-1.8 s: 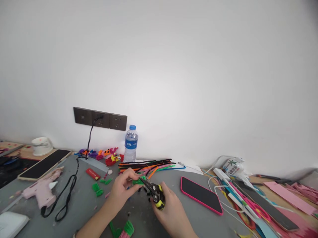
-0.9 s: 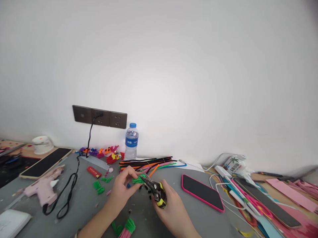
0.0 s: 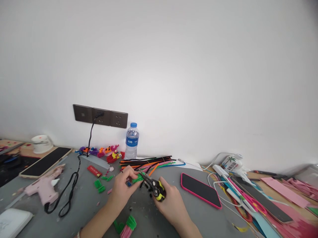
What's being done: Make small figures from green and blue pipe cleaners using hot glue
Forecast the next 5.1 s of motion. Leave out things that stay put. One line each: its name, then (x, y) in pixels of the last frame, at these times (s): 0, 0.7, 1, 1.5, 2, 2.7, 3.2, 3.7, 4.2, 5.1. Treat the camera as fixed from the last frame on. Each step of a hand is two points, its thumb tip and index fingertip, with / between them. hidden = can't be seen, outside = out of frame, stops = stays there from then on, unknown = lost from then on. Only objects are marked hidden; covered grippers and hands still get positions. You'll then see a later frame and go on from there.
left hand: (139, 178)/(133, 182) (144, 177)/(144, 175) (144, 175)/(146, 179) (144, 177)/(146, 181) (145, 180)/(146, 175) (142, 178)/(140, 172) (141, 180)/(137, 178) (141, 181)/(135, 179) (143, 175)/(140, 177) (143, 178)/(138, 180)

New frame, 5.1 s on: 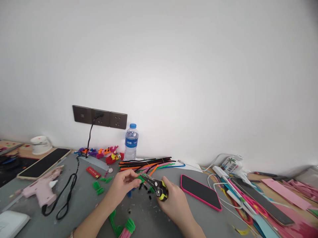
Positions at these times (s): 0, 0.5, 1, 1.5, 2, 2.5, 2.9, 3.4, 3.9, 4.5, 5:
black and yellow pliers: (159, 188) (158, 186) (160, 185) (157, 191) (156, 196) (157, 192) (158, 191) (158, 193) (157, 196) (157, 188) (157, 188)
left hand: (142, 179)/(137, 182) (141, 178)/(136, 178) (143, 182)/(141, 177) (140, 183)/(134, 180) (138, 184)/(134, 181) (141, 182)/(134, 181) (143, 181)/(142, 174) (142, 178)/(140, 177) (143, 183)/(137, 182) (145, 179)/(138, 179) (144, 180)/(137, 180)
right hand: (163, 196)/(163, 191) (160, 192)/(161, 190) (161, 193)/(162, 189) (159, 199)/(158, 194) (158, 204)/(159, 198) (160, 201)/(160, 196) (161, 201)/(161, 197) (160, 203)/(161, 197) (159, 207)/(160, 199) (163, 197)/(160, 193) (159, 195)/(160, 192)

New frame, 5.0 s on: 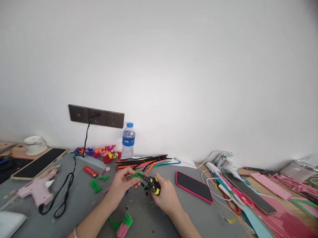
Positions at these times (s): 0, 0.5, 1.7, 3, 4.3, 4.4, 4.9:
right hand: (156, 191)/(157, 188) (156, 191)/(157, 188) (155, 191)/(156, 189) (154, 191)/(155, 188) (151, 187)/(161, 188) (150, 187)/(160, 188) (152, 186)/(157, 191)

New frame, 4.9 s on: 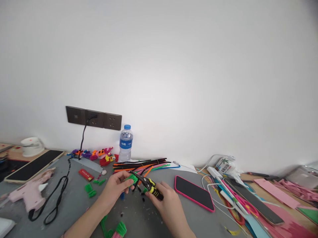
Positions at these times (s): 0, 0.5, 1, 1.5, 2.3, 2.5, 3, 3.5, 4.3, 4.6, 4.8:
black and yellow pliers: (151, 186) (148, 181) (159, 175) (158, 177) (150, 189) (150, 190) (150, 187) (155, 181) (153, 182) stops
left hand: (135, 177)/(131, 179) (135, 177)/(132, 179) (134, 177)/(134, 175) (135, 180)/(134, 179) (130, 178)/(131, 174) (130, 177)/(131, 173) (131, 178)/(128, 176) (130, 174)/(131, 170) (132, 176)/(124, 177) (135, 179)/(128, 172) (133, 176)/(133, 170)
right hand: (149, 191)/(154, 196) (151, 189)/(151, 193) (159, 186)/(160, 170) (158, 184)/(156, 170) (151, 197)/(147, 186) (152, 198)/(148, 189) (154, 197)/(151, 189) (156, 190)/(154, 178) (154, 191)/(152, 180) (154, 192)/(151, 181) (154, 194)/(151, 182)

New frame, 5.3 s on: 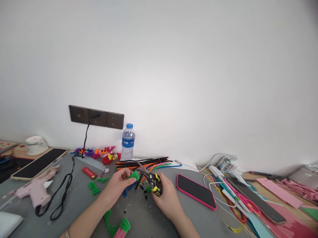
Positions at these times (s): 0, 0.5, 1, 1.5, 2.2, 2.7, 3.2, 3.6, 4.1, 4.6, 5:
black and yellow pliers: (154, 182) (154, 181) (154, 181) (154, 186) (155, 185) (155, 184) (155, 183) (161, 178) (158, 180) (155, 183) (155, 182)
left hand: (139, 176)/(128, 179) (136, 171)/(129, 178) (137, 176)/(136, 172) (136, 179)/(134, 173) (134, 179)/(135, 173) (135, 180)/(135, 173) (135, 179)/(134, 173) (135, 177)/(134, 171) (136, 178)/(135, 172) (136, 179)/(134, 175) (137, 179)/(130, 181)
right hand: (156, 191)/(153, 180) (156, 190)/(153, 180) (157, 190)/(153, 180) (157, 194)/(154, 187) (160, 194)/(155, 187) (160, 193)/(157, 186) (161, 192)/(157, 187) (162, 186)/(160, 176) (159, 188)/(156, 179) (158, 192)/(154, 183) (158, 190)/(155, 182)

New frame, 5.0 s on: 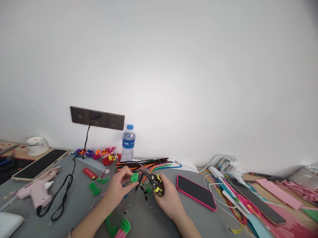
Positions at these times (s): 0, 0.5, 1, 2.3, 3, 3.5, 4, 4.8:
black and yellow pliers: (156, 182) (155, 184) (155, 183) (158, 181) (164, 190) (162, 191) (162, 190) (165, 191)
folded green pipe cleaner piece: (134, 178) (134, 177) (131, 177) (128, 170) (144, 195) (145, 197) (145, 195) (146, 190)
left hand: (138, 180)/(130, 182) (134, 179)/(135, 175) (129, 178)/(130, 177) (133, 170)/(136, 167) (149, 200)/(150, 208) (150, 200)/(149, 210) (149, 199)/(151, 208) (148, 190)/(148, 195)
right hand: (158, 191)/(155, 183) (159, 193)/(155, 184) (158, 193)/(155, 184) (158, 189)/(156, 181) (152, 188)/(153, 189) (150, 191)/(151, 192) (150, 191)/(152, 190) (154, 189)/(155, 185)

